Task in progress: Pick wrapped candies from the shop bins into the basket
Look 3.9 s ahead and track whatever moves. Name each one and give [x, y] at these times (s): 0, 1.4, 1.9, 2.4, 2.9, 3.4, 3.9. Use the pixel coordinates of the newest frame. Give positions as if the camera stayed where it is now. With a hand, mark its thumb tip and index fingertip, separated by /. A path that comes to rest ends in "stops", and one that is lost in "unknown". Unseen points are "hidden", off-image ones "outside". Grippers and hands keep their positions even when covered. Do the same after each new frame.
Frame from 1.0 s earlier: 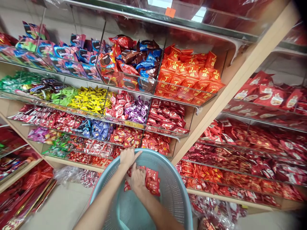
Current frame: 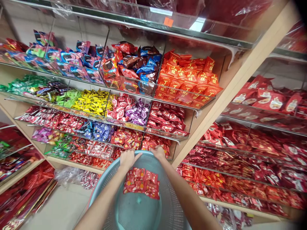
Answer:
right hand: [151, 148]/[155, 149] [141, 173]/[142, 174] [140, 176]/[141, 177] [143, 174]/[143, 176] [156, 151]/[155, 151] [156, 145]/[155, 146] [164, 145]/[164, 145]

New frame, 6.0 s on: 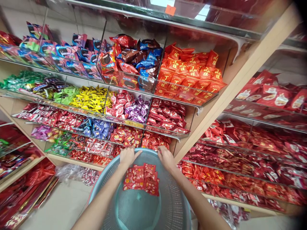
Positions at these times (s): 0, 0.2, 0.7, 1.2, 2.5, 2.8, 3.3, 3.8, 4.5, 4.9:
red wrapped candy: hidden hidden hidden [168, 152] [159, 174] [141, 171] [138, 172] [138, 172] hidden hidden
right hand: [159, 152]/[157, 150] [163, 149]/[165, 148] [166, 150]/[166, 150] [168, 144]/[167, 145] [159, 172]/[159, 176] [140, 173]/[145, 167] [138, 172]/[142, 167] [139, 182]/[139, 171] [139, 170]/[137, 163] [138, 171]/[135, 166]

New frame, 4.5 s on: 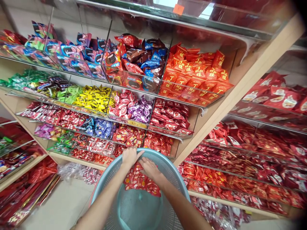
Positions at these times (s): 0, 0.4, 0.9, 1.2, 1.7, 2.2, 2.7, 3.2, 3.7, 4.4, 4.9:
right hand: [141, 170]/[139, 163] [140, 171]/[137, 165] [122, 177]/[118, 173] [121, 178]/[116, 172] [135, 195]/[132, 183] [139, 183]/[137, 173] [141, 183]/[139, 174] [164, 148]/[167, 148] [161, 150]/[165, 149] [162, 149]/[166, 153] [156, 170]/[158, 166]

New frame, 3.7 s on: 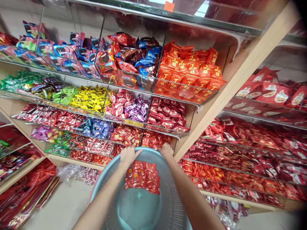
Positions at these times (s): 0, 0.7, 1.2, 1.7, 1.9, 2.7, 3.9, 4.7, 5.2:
red wrapped candy: hidden hidden hidden hidden hidden hidden [161, 147] [143, 162] [143, 162]
right hand: [159, 149]/[164, 147] [160, 147]/[164, 151] [154, 168]/[157, 164] [156, 172]/[157, 168] [155, 172]/[156, 167] [160, 148]/[160, 147] [161, 147]/[160, 147] [147, 161]/[147, 162] [149, 160]/[148, 161]

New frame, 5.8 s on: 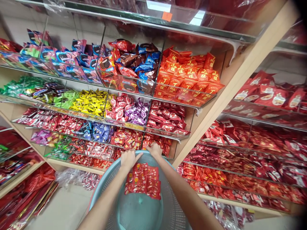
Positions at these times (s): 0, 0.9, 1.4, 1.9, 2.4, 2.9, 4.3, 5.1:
red wrapped candy: hidden [154, 153] [152, 174] [152, 177] [152, 177] hidden hidden hidden
right hand: [147, 146]/[150, 148] [154, 157]/[155, 155] [158, 182]/[156, 183] [155, 185]/[156, 183] [161, 157]/[160, 155] [159, 153]/[156, 147] [140, 185]/[140, 175] [147, 164]/[148, 160]

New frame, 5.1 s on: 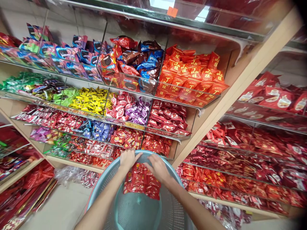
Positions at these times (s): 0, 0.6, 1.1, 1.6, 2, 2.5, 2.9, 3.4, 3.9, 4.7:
light blue plastic basket: [139, 204] [139, 192] [138, 188] [138, 191] [138, 192] [137, 190] [138, 191] [139, 198] [138, 198] [139, 204]
red wrapped candy: hidden hidden hidden hidden hidden hidden hidden [149, 144] [154, 146] [153, 172]

